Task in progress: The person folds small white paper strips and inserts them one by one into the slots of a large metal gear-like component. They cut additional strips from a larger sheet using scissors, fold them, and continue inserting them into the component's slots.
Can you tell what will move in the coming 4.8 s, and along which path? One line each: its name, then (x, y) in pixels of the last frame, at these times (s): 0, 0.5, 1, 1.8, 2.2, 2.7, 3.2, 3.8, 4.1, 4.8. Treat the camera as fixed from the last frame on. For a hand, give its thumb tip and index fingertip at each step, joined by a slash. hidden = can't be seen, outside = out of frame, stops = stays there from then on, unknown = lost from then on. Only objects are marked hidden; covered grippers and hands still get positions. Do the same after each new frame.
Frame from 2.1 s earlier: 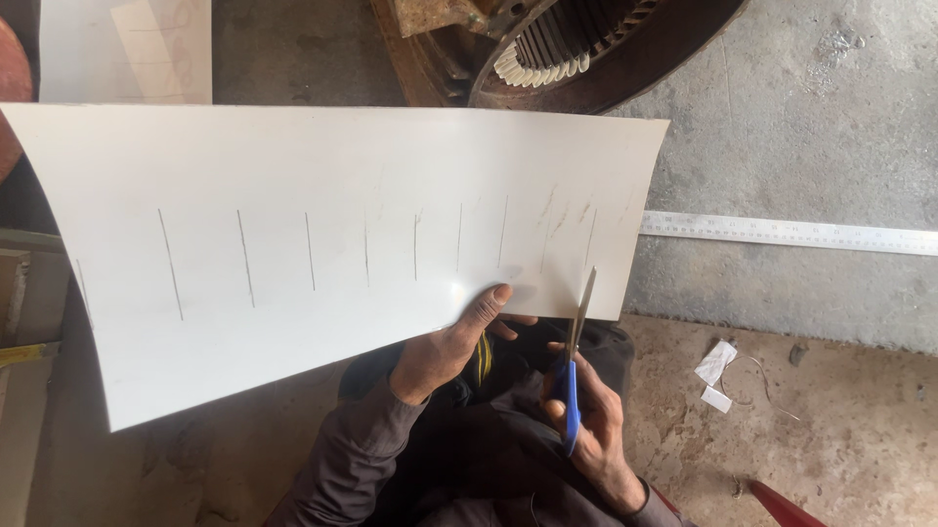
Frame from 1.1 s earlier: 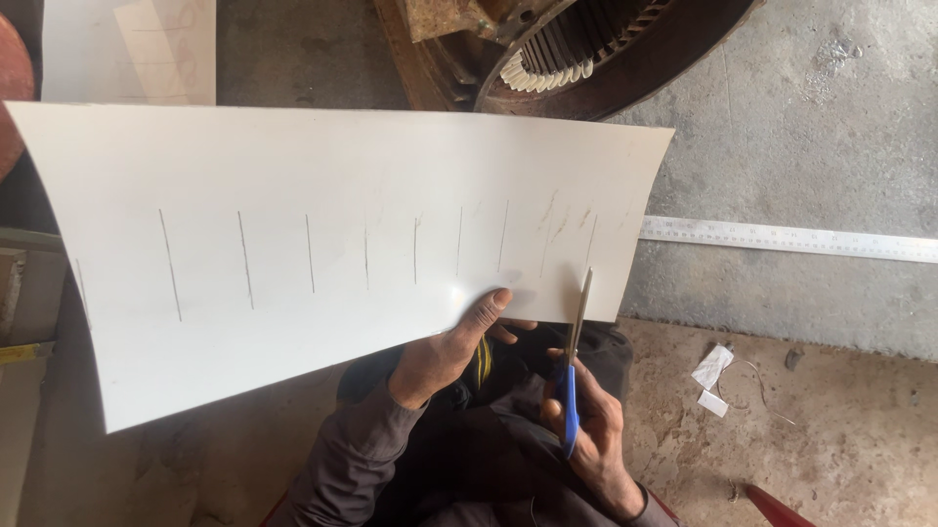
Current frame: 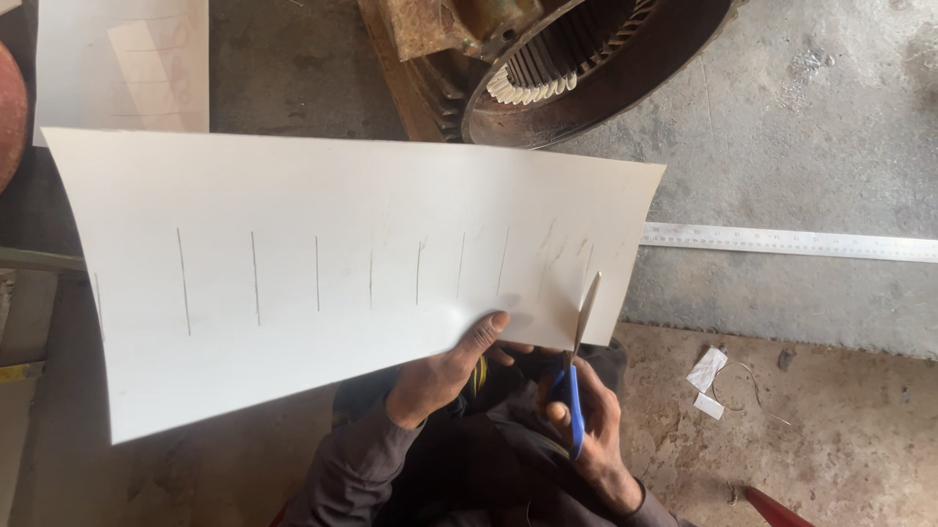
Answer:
large white sheet with pencil marks: (366, 263) (367, 270) (368, 271) (368, 275) (361, 271) (355, 289) (339, 291) (185, 260) (100, 141) (160, 189)
blue-handled scissors: (576, 362) (578, 354) (578, 353) (582, 340) (581, 339) (586, 330) (578, 319) (574, 306) (814, 224) (825, 196)
left hand: (502, 319)/(517, 309) (503, 324)/(518, 310) (505, 324)/(518, 309) (499, 333)/(515, 323) (492, 338)/(510, 327) (495, 346)/(510, 339) (487, 340)/(505, 342) (382, 327)/(399, 311) (223, 177)/(245, 163) (472, 281)/(474, 252)
right hand: (551, 410)/(548, 357) (550, 396)/(553, 347) (548, 391)/(555, 348) (550, 376)/(557, 339) (544, 383)/(552, 345) (556, 363)/(577, 324) (551, 352)/(564, 325) (569, 351)/(585, 306) (796, 274)/(817, 246) (533, 296)/(537, 287)

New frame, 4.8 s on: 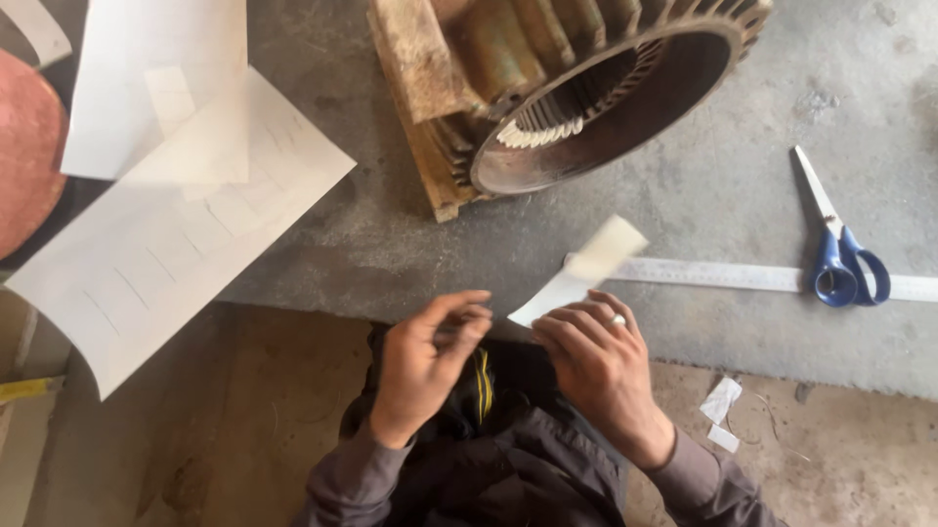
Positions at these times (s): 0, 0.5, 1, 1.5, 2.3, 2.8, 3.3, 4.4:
white paper strip: (579, 274) (551, 348) (537, 343) (524, 296) (529, 307) (529, 305) (531, 301) (510, 307)
left hand: (481, 321)/(483, 291) (533, 322)/(536, 308) (525, 296)/(528, 291) (514, 326)/(537, 310) (503, 320)/(522, 277) (512, 334)/(506, 254) (511, 334)/(499, 243) (502, 335)/(475, 235)
right hand: (541, 333)/(544, 324) (570, 324)/(570, 309) (548, 300)/(545, 293) (554, 235)/(558, 231) (553, 340)/(538, 342) (543, 354)/(535, 350) (546, 344)/(534, 345) (531, 353)/(523, 353)

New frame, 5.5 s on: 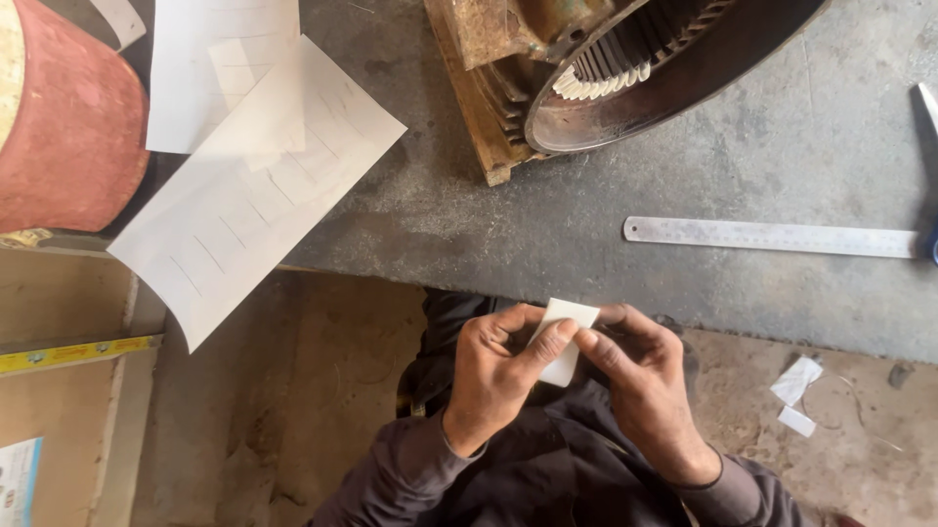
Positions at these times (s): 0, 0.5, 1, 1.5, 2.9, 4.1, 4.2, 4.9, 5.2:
white paper strip: (564, 341) (567, 344) (562, 349) (563, 349) (567, 348) (575, 363) (571, 363) (574, 371) (580, 394)
left hand: (567, 331)/(573, 325) (562, 327)/(566, 319) (549, 322)/(557, 319) (551, 324)/(557, 320) (554, 325)/(558, 321) (578, 292)/(577, 270) (582, 298)/(580, 273) (577, 310)/(579, 284) (589, 308)/(581, 287)
right hand: (590, 338)/(579, 323) (596, 324)/(588, 317) (591, 322)/(584, 318) (591, 323)/(584, 316) (597, 323)/(589, 314) (606, 296)/(602, 274) (607, 293)/(604, 274) (609, 304)/(613, 289) (605, 306)/(612, 286)

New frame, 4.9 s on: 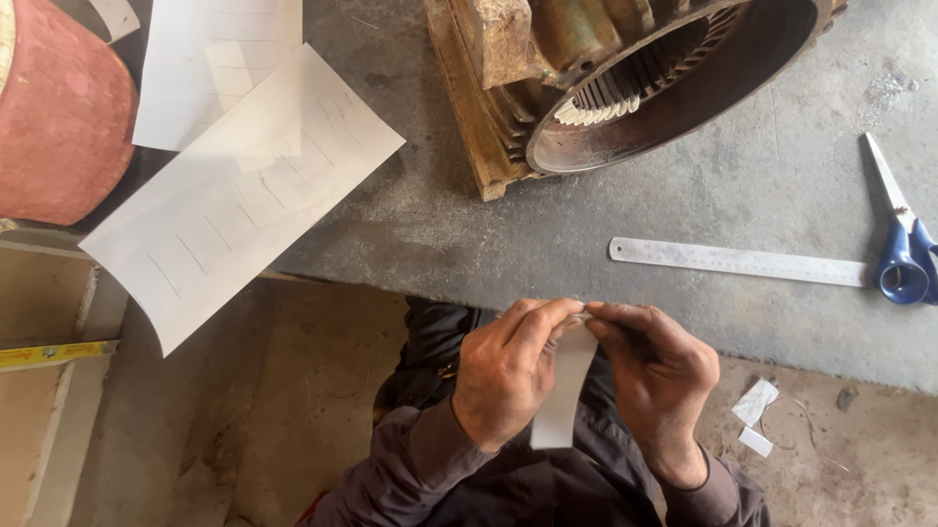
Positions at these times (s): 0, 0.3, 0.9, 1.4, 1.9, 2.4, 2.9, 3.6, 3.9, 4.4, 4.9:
white paper strip: (563, 384) (568, 406) (560, 389) (565, 425) (545, 402) (558, 404) (564, 410) (558, 400) (562, 395) (564, 404) (565, 408)
left hand: (566, 325)/(570, 300) (579, 322)/(571, 303) (571, 323)/(563, 311) (551, 347)/(556, 352) (560, 340)/(562, 319) (572, 341)/(570, 323) (575, 343)/(573, 325) (569, 344)/(567, 326) stops
right hand: (597, 320)/(601, 306) (592, 321)/(599, 303) (596, 325)/(598, 309) (589, 348)/(576, 346) (594, 338)/(594, 332) stops

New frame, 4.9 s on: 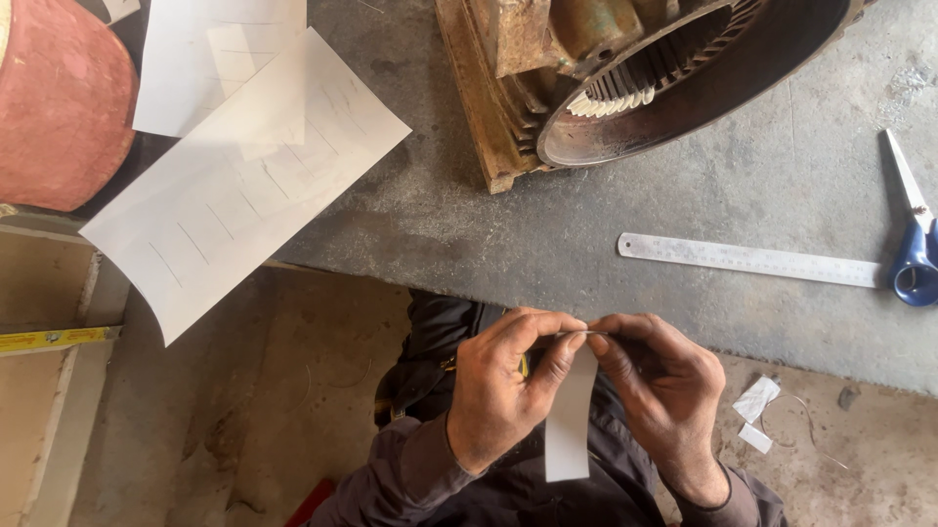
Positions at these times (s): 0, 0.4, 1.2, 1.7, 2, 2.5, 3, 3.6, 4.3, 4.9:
white paper strip: (570, 407) (566, 407) (563, 392) (577, 388) (574, 383) (566, 406) (561, 410) (559, 381) (616, 390) (589, 429)
left hand: (581, 340)/(575, 329) (576, 333)/(569, 324) (577, 337)/(565, 329) (588, 346)/(577, 334) (579, 335)/(569, 327) (572, 341)/(567, 329) (578, 345)/(570, 332) (562, 334)/(561, 329) (551, 341)/(552, 299) (576, 347)/(573, 319)
right hand: (597, 342)/(600, 326) (598, 350)/(600, 323) (595, 338)/(595, 323) (605, 336)/(605, 326) (604, 346)/(605, 324) (611, 337)/(609, 324) (601, 342)/(592, 331) (616, 336)/(596, 327) (664, 329)/(660, 310) (592, 348)/(589, 332)

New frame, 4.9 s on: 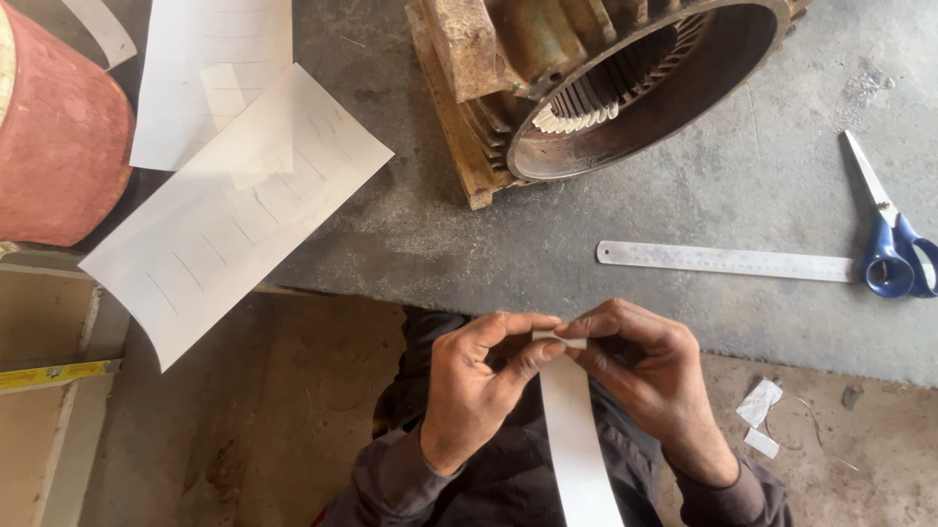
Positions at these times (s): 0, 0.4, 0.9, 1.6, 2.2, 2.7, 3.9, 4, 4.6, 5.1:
white paper strip: (573, 432) (563, 417) (568, 426) (564, 420) (544, 414) (541, 381) (511, 280) (513, 280) (517, 285) (517, 276)
steel ruler: (772, 263) (772, 263) (772, 263) (772, 263) (772, 263) (772, 263) (795, 257) (791, 256) (763, 262) (774, 254)
left hand: (555, 351)/(552, 325) (559, 340)/(557, 312) (564, 337)/(559, 319) (564, 342)/(557, 331) (549, 341)/(559, 341) (550, 345)/(547, 334) (595, 318)/(576, 285) (613, 353)/(579, 284) (578, 322)/(583, 283) (584, 319)/(584, 276)
right hand: (574, 353)/(570, 337) (585, 335)/(588, 316) (585, 335)/(592, 318) (587, 336)/(591, 324) (594, 346)/(590, 347) (586, 357)/(588, 345) (641, 249)/(646, 232) (633, 242)/(626, 224) (601, 272)/(599, 259) (601, 257)/(602, 246)

